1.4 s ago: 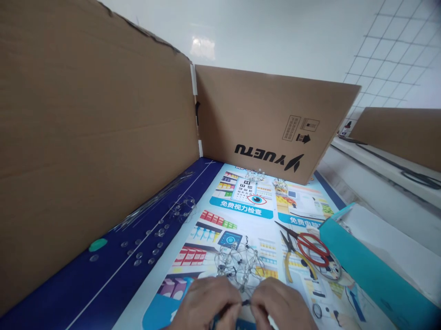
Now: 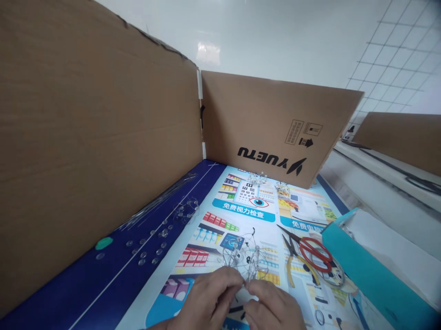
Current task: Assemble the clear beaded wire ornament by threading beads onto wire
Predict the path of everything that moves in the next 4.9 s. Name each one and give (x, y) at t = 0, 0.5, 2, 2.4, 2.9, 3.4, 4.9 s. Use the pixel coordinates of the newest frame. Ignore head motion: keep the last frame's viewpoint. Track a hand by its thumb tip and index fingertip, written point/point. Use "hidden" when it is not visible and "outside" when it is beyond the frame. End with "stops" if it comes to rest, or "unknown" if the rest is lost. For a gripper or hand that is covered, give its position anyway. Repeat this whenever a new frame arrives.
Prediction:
left hand: (233, 286)/(244, 289) (240, 291)/(242, 279) (226, 277)/(237, 273) (226, 264)/(231, 263) (227, 262)/(231, 264) (234, 277)/(236, 279) (232, 293)/(243, 292)
right hand: (257, 302)/(249, 311) (252, 306)/(243, 308) (246, 316)/(239, 320) (238, 318)/(240, 328) (245, 317)/(235, 322) (257, 296)/(250, 300) (253, 294)/(247, 299)

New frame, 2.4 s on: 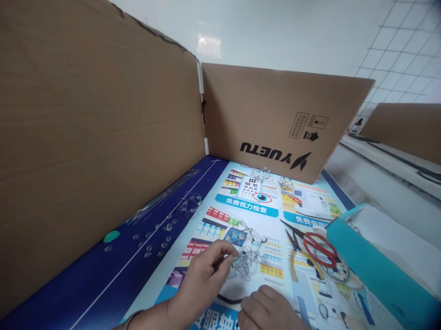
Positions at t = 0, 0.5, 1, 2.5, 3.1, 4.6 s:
left hand: (229, 258)/(235, 257) (230, 255)/(234, 258) (237, 270)/(240, 273) (235, 286)/(247, 286) stops
right hand: (242, 311)/(243, 320) (248, 310)/(239, 314) (261, 290)/(253, 293) (257, 287)/(251, 292) stops

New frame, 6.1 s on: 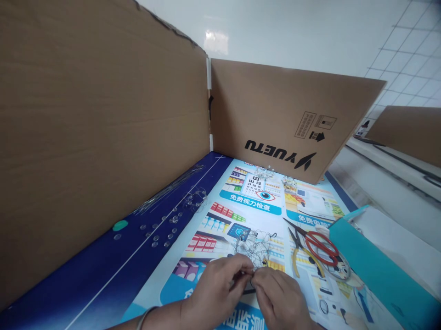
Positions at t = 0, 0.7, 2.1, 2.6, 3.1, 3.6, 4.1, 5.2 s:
left hand: (243, 276)/(251, 275) (238, 279)/(249, 277) (243, 280)/(250, 283) (242, 279)/(248, 286) (242, 280)/(250, 286) (242, 280)/(249, 287) (239, 283)/(248, 286) (239, 285)/(249, 289)
right hand: (262, 283)/(252, 284) (263, 285)/(252, 282) (262, 280)/(257, 282) (261, 281)/(256, 283) (261, 283)/(255, 282) (261, 283)/(255, 285) (259, 285)/(252, 285) (259, 286)/(253, 294)

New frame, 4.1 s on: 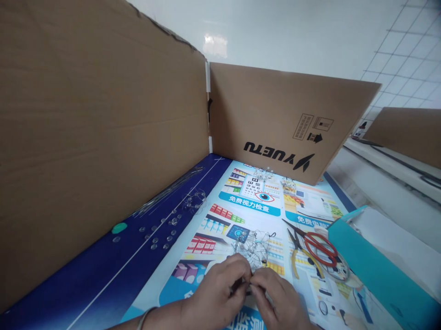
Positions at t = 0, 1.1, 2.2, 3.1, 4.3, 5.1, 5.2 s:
right hand: (258, 287)/(250, 287) (258, 287)/(252, 295) (258, 289)/(249, 295) (258, 291)/(250, 296) (256, 293)/(249, 299) stops

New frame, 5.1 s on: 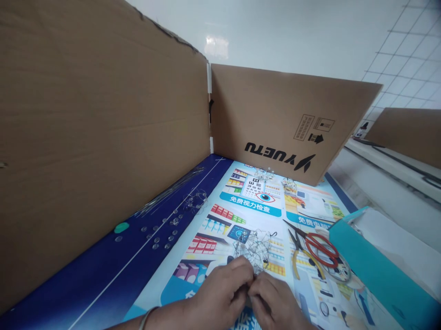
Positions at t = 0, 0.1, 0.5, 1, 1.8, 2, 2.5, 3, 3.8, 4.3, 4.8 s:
left hand: (239, 291)/(248, 295) (240, 290)/(248, 295) (239, 290)/(248, 295) (240, 289)/(247, 294) (239, 290)/(247, 295) (239, 290)/(247, 296) (240, 291)/(246, 297) (239, 291)/(248, 296) (245, 279)/(251, 286) (248, 281)/(257, 279) (244, 279)/(246, 286)
right hand: (257, 294)/(253, 302) (257, 293)/(253, 301) (257, 292)/(253, 302) (258, 293)/(253, 303) (258, 292)/(253, 303) (257, 292)/(253, 303) (256, 292)/(253, 304) (257, 293)/(252, 302) (255, 279)/(256, 278) (256, 278)/(256, 272) (254, 280)/(249, 279)

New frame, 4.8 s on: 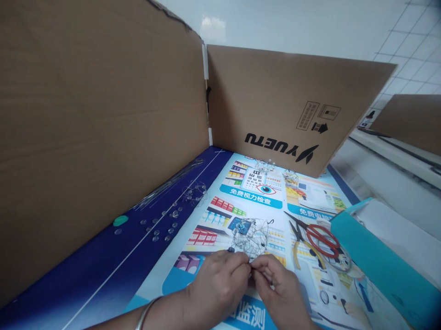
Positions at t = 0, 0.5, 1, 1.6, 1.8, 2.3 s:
short black wire tie: hidden hidden hidden (250, 275) (252, 278) (259, 272)
left hand: (245, 271)/(247, 277) (243, 272)/(248, 276) (241, 268)/(248, 274) (239, 265)/(245, 269) (240, 260)/(245, 265) (244, 261)/(251, 266)
right hand: (255, 272)/(250, 271) (259, 272)/(251, 271) (267, 285)/(252, 268) (258, 289)/(259, 298) (255, 300)/(260, 306) (261, 274)/(263, 284)

